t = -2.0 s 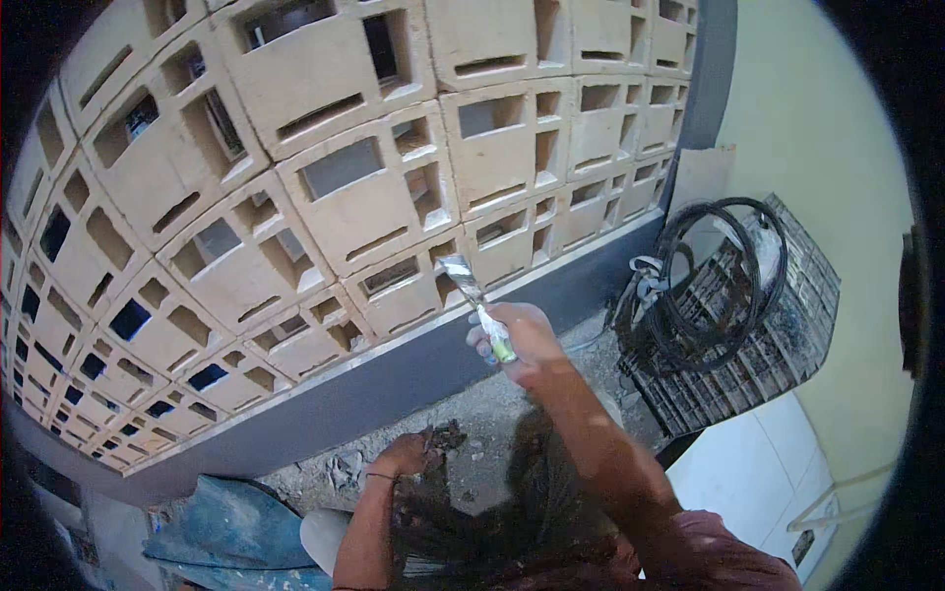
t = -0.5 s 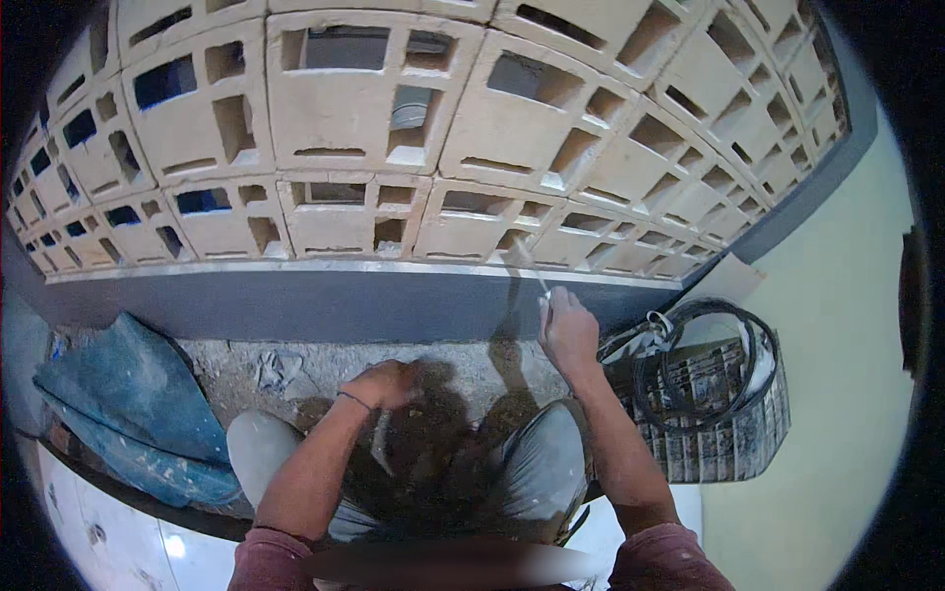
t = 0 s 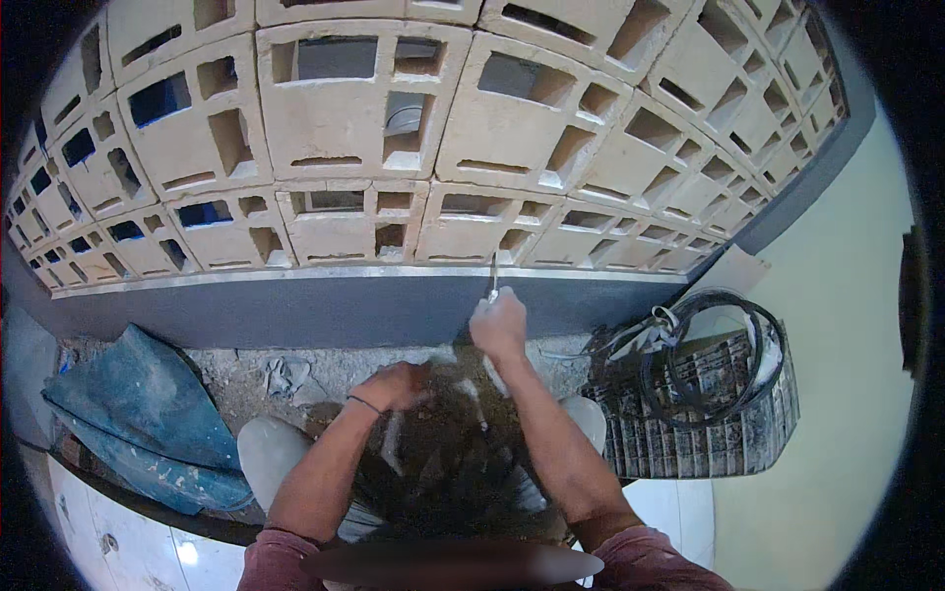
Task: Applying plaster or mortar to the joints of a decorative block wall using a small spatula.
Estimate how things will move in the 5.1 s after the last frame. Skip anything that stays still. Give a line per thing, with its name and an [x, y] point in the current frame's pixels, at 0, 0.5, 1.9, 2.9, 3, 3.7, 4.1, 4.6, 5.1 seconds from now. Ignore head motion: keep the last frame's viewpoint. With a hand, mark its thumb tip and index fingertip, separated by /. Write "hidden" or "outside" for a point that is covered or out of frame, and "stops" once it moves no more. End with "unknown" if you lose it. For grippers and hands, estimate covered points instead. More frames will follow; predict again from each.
metal putty knife with white and green handle: [493, 287] [463, 315] [431, 298] [448, 297] [441, 298] [499, 292] [484, 301] [403, 303] [381, 284]
left hand: [430, 394]/[425, 369] [413, 366]/[402, 355] [402, 366]/[397, 360] [400, 369]/[394, 364] [398, 369]/[393, 362] [395, 369]/[393, 363] [401, 376]/[393, 367] [368, 346]/[362, 343] [318, 331]/[322, 323]
right hand: [489, 294]/[498, 303] [471, 315]/[455, 320] [426, 305]/[426, 319] [450, 284]/[443, 299] [454, 279]/[447, 294] [503, 280]/[497, 295] [486, 298]/[479, 311] [399, 316]/[401, 328] [377, 301]/[385, 310]

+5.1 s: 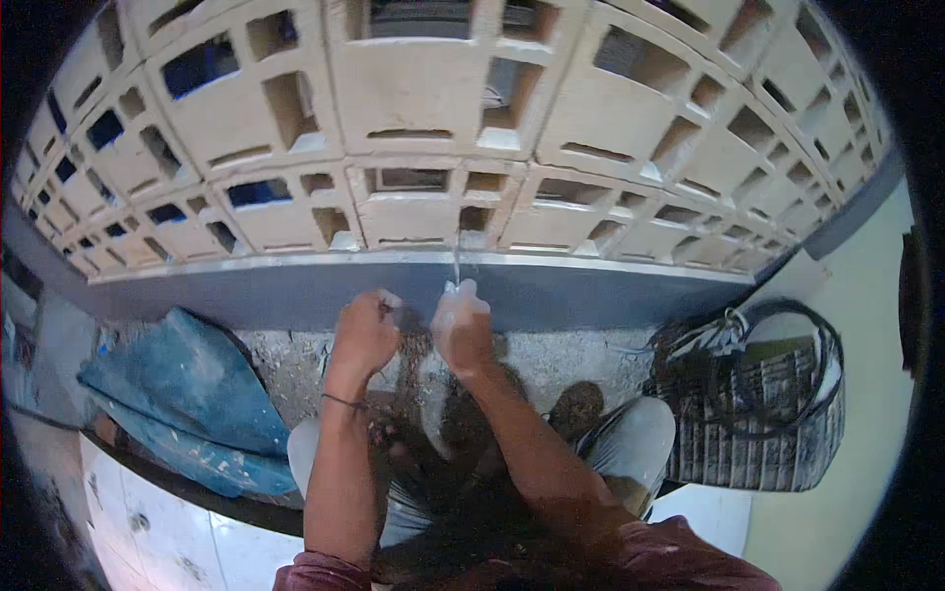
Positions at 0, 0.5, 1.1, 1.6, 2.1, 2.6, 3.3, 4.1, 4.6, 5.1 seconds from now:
metal putty knife with white and green handle: [456, 275] [469, 272] [465, 263] [480, 264] [456, 277] [425, 313] [385, 291] [425, 298] [397, 307] [393, 315]
left hand: [388, 324]/[392, 315] [364, 320]/[373, 311] [369, 319]/[379, 317] [373, 319]/[382, 317] [379, 318]/[387, 315] [376, 309]/[379, 311] [302, 281]/[306, 272] [284, 284]/[287, 274] [311, 275]/[315, 270] [301, 280]/[305, 276]
right hand: [452, 293]/[460, 303] [460, 284]/[471, 295] [458, 276]/[471, 271] [467, 278]/[478, 275] [445, 290]/[449, 298] [438, 313]/[423, 328] [394, 277]/[384, 293] [432, 292]/[419, 309] [403, 303]/[393, 321] [391, 316]/[387, 335]

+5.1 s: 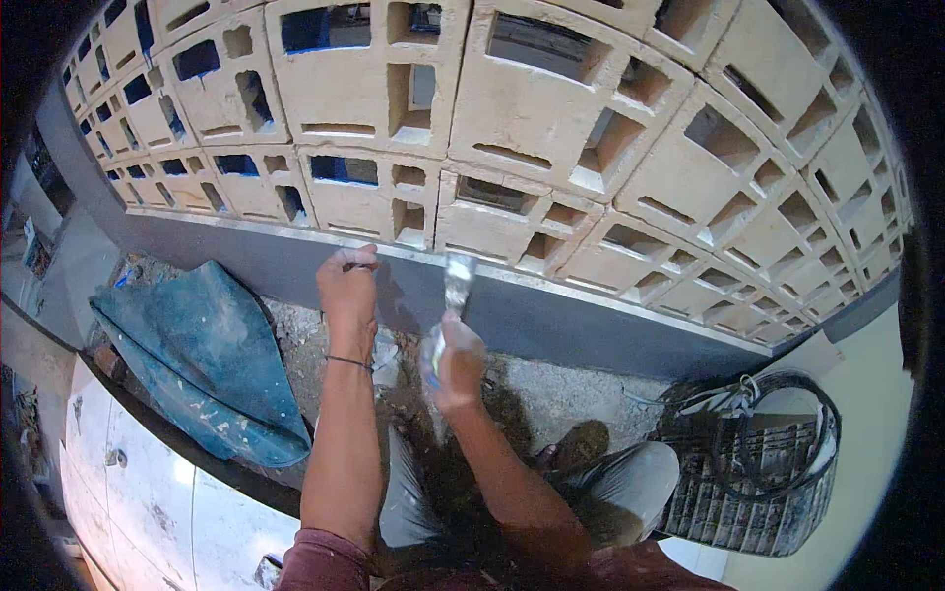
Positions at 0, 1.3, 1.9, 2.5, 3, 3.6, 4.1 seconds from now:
metal putty knife with white and green handle: [450, 315] [501, 303] [483, 296] [516, 296] [508, 291] [484, 324] [509, 283]
right hand: [449, 315]/[440, 332] [500, 283]/[490, 300] [492, 275]/[489, 294] [520, 274]/[514, 287] [518, 278]/[513, 287] [496, 324]/[486, 339] [504, 291]/[490, 306]

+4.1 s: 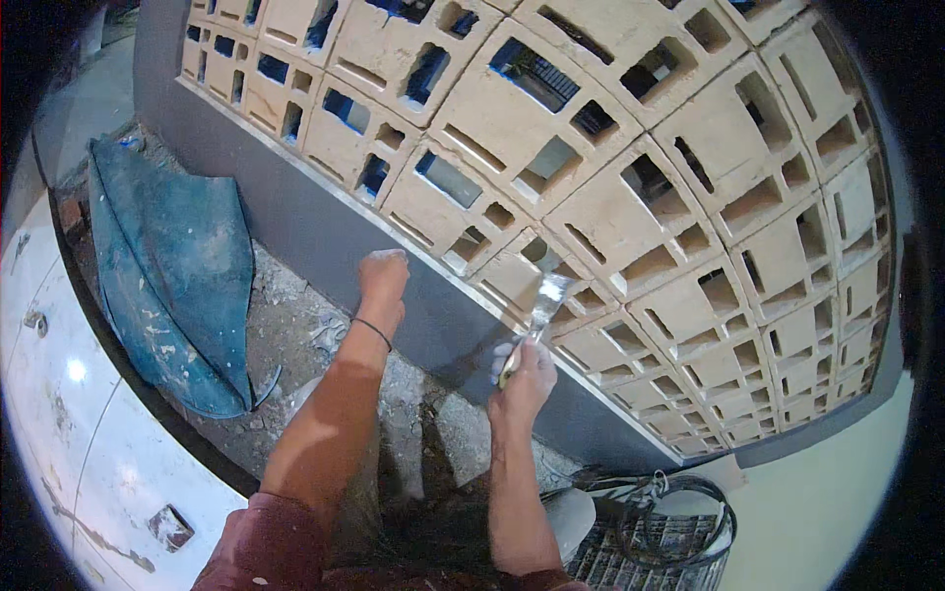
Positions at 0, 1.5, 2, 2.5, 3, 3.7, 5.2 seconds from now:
metal putty knife with white and green handle: [532, 332] [564, 318] [574, 310] [540, 277] [550, 271] [574, 275] [547, 244]
left hand: [401, 254]/[403, 252] [393, 257]/[397, 254] [396, 259]/[399, 256] [399, 254]/[403, 251] [408, 262]/[412, 260] [407, 264]/[410, 263] [428, 264]/[435, 265]
right hand: [525, 337]/[509, 344] [573, 316]/[555, 324] [586, 320]/[565, 323] [549, 275]/[538, 284] [555, 265]/[541, 268] [600, 272]/[587, 274] [548, 236]/[540, 244]

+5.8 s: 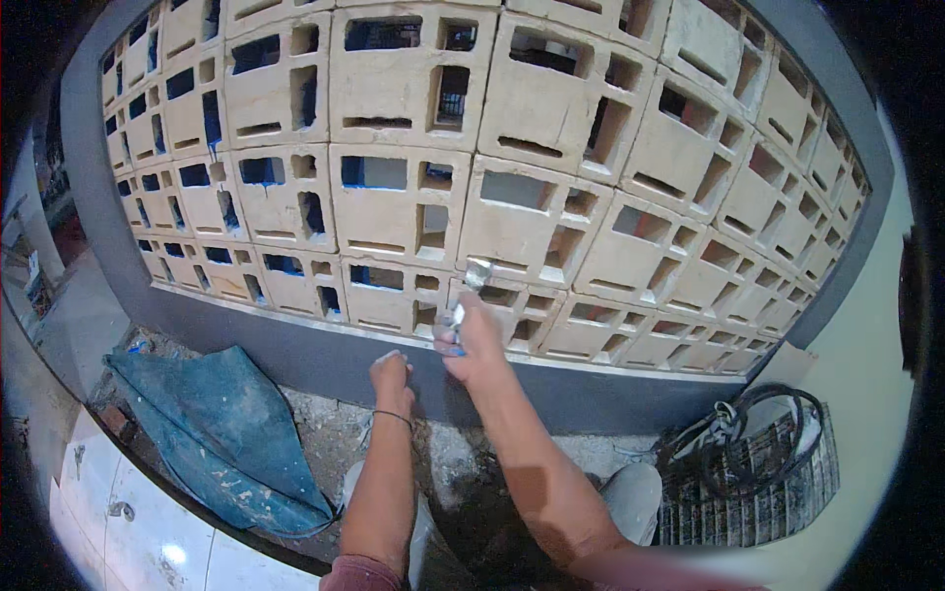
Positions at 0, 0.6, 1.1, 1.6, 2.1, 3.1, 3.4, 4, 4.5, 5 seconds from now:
metal putty knife with white and green handle: [465, 301] [525, 304] [535, 296] [506, 312] [518, 457] [616, 349] [605, 158] [590, 159] [575, 152] [574, 168]
left hand: [401, 351]/[402, 351] [409, 360]/[412, 360] [423, 358]/[428, 355] [428, 358]/[428, 350] [440, 370]/[432, 367] [547, 408]/[543, 397] [518, 433]/[516, 414] [525, 427]/[517, 415] [523, 428]/[515, 415] [508, 433]/[501, 421]
right hand: [466, 286]/[459, 301] [522, 287]/[520, 297] [534, 275]/[530, 288] [509, 299]/[505, 312] [522, 463]/[528, 459] [613, 361]/[618, 347] [637, 186]/[630, 160] [620, 169]/[612, 148] [607, 163]/[615, 154] [597, 169]/[608, 166]

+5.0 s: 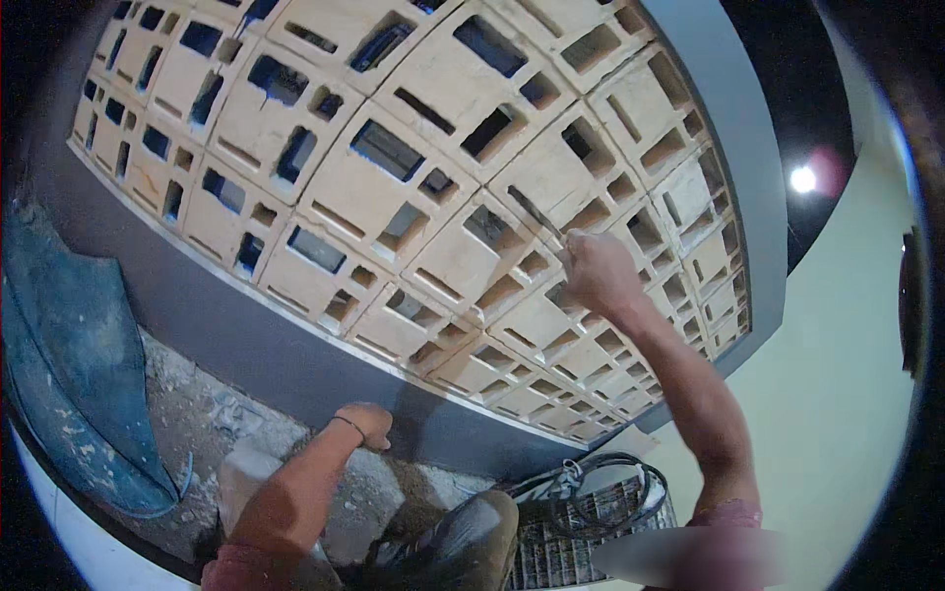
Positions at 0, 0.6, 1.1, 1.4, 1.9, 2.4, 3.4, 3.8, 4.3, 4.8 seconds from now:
metal putty knife with white and green handle: [558, 238] [554, 242] [554, 249] [553, 235] [561, 237] [550, 233] [559, 235] [550, 223] [526, 212] [552, 228]
right hand: [577, 248]/[584, 249] [560, 270]/[565, 268] [562, 276]/[570, 272] [556, 266]/[556, 264] [562, 276]/[562, 278] [529, 257]/[529, 262] [572, 252]/[574, 258] [553, 230]/[559, 238] [532, 236]/[533, 241] [538, 253]/[536, 253]

